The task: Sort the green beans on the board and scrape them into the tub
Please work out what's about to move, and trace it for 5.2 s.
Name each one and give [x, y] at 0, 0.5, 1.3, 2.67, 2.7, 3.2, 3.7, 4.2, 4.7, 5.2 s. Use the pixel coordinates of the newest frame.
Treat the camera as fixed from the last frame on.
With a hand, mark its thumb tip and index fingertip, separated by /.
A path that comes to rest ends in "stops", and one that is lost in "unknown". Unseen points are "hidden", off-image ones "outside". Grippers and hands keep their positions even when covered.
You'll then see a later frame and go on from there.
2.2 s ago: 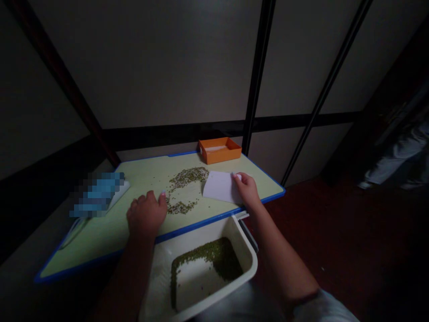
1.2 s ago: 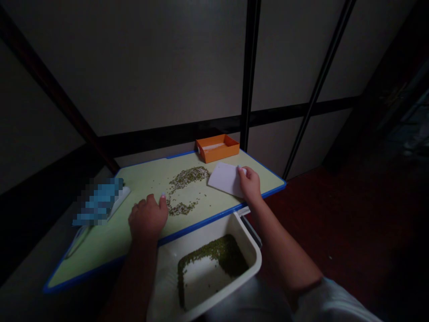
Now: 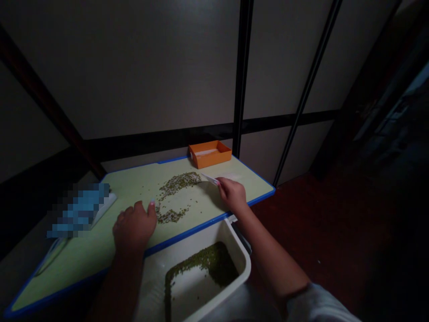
white plastic scraper: [211, 180] [207, 184] [205, 189] [188, 192] [189, 193] [204, 199] [221, 182] [211, 189] [210, 192] [209, 193]
right hand: [217, 183]/[214, 184] [218, 181]/[214, 185] [216, 180]/[215, 186] [197, 190]/[193, 190] [197, 193]/[193, 192] [213, 208]/[206, 205] [232, 179]/[230, 182] [220, 177]/[225, 185] [219, 180]/[225, 187] [217, 180]/[222, 188]

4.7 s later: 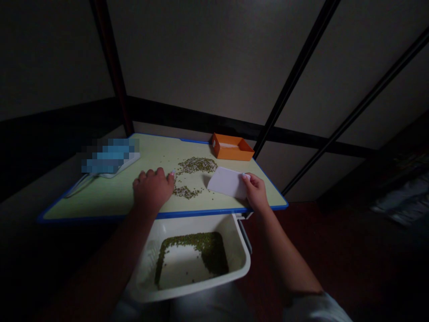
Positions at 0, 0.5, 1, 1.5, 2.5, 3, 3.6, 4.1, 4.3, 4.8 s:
white plastic scraper: [227, 182] [226, 182] [223, 182] [222, 182] [220, 186] [215, 191] [212, 196] [208, 224] [199, 220] [206, 201]
right hand: [241, 174]/[242, 183] [239, 173]/[238, 182] [237, 174]/[237, 182] [236, 172]/[237, 181] [235, 175]/[238, 185] [229, 177]/[231, 187] [223, 180]/[229, 192] [224, 232]/[213, 229] [215, 239]/[201, 227] [215, 217]/[205, 206]

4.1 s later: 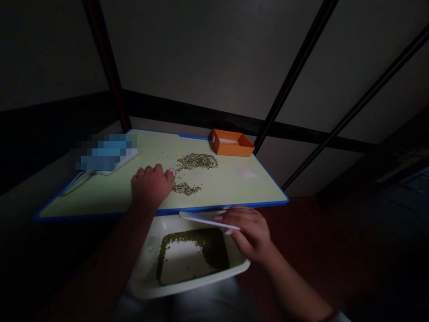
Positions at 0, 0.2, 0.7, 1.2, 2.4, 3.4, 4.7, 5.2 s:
white plastic scraper: [208, 221] [199, 217] [205, 198] [224, 199] [232, 177] [232, 175] [227, 181] [226, 181]
right hand: [224, 229]/[213, 226] [215, 235]/[201, 224] [215, 214]/[205, 202] [238, 209]/[228, 203] [246, 166]/[245, 174] [242, 165]/[243, 174] [239, 169]/[240, 178] [237, 169]/[238, 177]

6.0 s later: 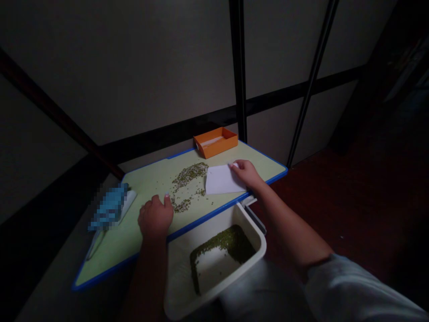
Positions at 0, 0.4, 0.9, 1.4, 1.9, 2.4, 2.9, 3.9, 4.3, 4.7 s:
white plastic scraper: [223, 179] [223, 178] [218, 182] [216, 180] [214, 180] [211, 181] [208, 181] [206, 182] [205, 184] [202, 187]
right hand: [228, 165]/[233, 171] [228, 164]/[233, 171] [222, 167]/[230, 174] [221, 166]/[231, 174] [218, 166]/[227, 173] [214, 167]/[223, 173] [210, 168]/[219, 173] [207, 168]/[217, 173] [206, 169]/[215, 173] [201, 172]/[211, 175]

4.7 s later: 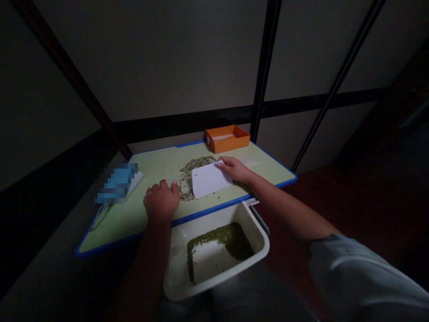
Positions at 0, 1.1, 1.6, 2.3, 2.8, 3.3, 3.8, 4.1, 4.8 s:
white plastic scraper: [210, 179] [210, 182] [214, 190] [222, 165] [224, 166] [219, 169] [219, 174] [226, 170] [232, 175]
right hand: [212, 164]/[221, 169] [213, 168]/[219, 172] [214, 175]/[223, 179] [231, 151]/[236, 162] [232, 154]/[236, 162] [225, 160]/[231, 166] [224, 159]/[230, 167] [234, 151]/[239, 161] [238, 156]/[243, 165]

